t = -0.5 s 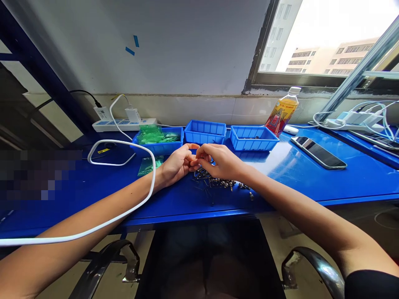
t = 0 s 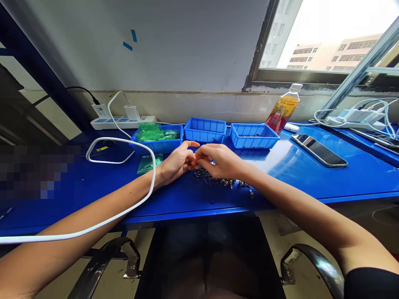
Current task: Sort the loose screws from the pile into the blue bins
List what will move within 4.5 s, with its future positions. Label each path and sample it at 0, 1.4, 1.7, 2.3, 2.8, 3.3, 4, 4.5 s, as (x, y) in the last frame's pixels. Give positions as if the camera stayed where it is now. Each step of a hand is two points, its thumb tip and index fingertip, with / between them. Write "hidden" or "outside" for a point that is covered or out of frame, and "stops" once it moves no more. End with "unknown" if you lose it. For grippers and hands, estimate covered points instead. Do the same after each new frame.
small dark screw: (196, 159) (193, 157) (199, 154) (198, 151) (198, 147) stops
left hand: (194, 159)/(199, 146) (189, 156)/(190, 142) (193, 156)/(194, 143) (194, 154)/(196, 143) (193, 152)/(196, 142) (197, 151)/(196, 144) (198, 146)/(196, 153) (199, 149)/(198, 150)
right hand: (200, 161)/(198, 165) (199, 162)/(196, 163) (203, 152)/(199, 154) (202, 149)/(202, 153) (203, 146)/(200, 151) (203, 150)/(198, 153) (204, 148)/(201, 148) (203, 148)/(202, 150)

